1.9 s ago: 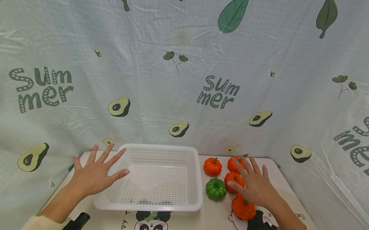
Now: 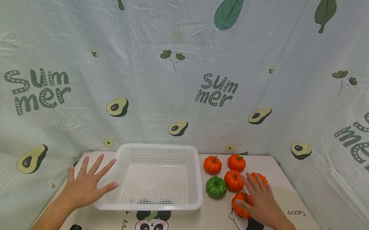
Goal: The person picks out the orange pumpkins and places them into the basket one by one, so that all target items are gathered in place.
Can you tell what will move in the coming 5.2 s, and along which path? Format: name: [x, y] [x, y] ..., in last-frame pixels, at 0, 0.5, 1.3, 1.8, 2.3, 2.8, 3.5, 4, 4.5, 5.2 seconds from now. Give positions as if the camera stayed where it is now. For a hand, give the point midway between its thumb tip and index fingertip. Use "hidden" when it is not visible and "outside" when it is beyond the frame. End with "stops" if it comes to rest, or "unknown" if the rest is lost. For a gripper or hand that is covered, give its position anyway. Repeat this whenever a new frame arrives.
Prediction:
orange pumpkin: [243, 206] [243, 206] [243, 206] [243, 205] [242, 204] [239, 201] [231, 195] [225, 192] [220, 189] [213, 185]
right hand: [234, 188] [238, 192] [238, 204] [240, 204] [239, 204] [237, 200] [229, 196] [223, 191] [218, 188] [212, 184]

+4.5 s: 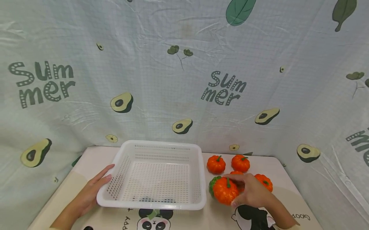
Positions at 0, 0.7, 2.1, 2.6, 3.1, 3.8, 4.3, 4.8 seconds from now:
orange pumpkin: [225, 190] [218, 186] [205, 180] [199, 178] [191, 176] [183, 174] [176, 172] [168, 170]
right hand: [222, 189] [216, 185] [200, 179] [196, 178] [188, 176] [179, 173] [173, 171] [165, 169]

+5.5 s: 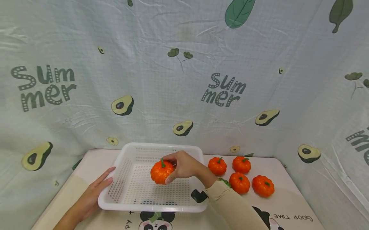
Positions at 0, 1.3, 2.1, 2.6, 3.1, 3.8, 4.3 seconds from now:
orange pumpkin: [163, 172] [152, 171] [150, 168] [148, 168] [146, 167] [143, 166] [143, 166]
right hand: [159, 172] [149, 169] [147, 168] [145, 167] [143, 167] [140, 166] [139, 165]

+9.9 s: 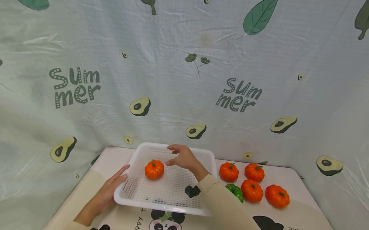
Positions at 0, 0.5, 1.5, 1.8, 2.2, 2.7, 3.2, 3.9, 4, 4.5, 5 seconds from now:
right hand: [164, 156] [176, 154] [201, 150] [207, 150] [214, 152] [219, 155] [224, 156] [229, 163] [229, 164] [227, 168] [226, 170]

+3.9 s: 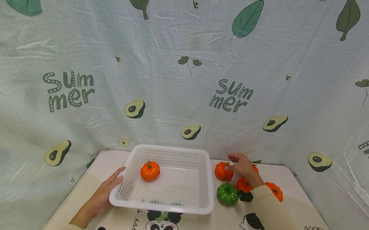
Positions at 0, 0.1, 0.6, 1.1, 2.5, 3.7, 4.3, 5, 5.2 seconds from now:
orange pumpkin: [224, 171] [224, 171] [224, 171] [223, 170] [227, 168] [224, 164] [223, 164] [221, 163] [219, 163]
right hand: [224, 163] [223, 164] [222, 168] [222, 170] [225, 166] [222, 162] [221, 162] stops

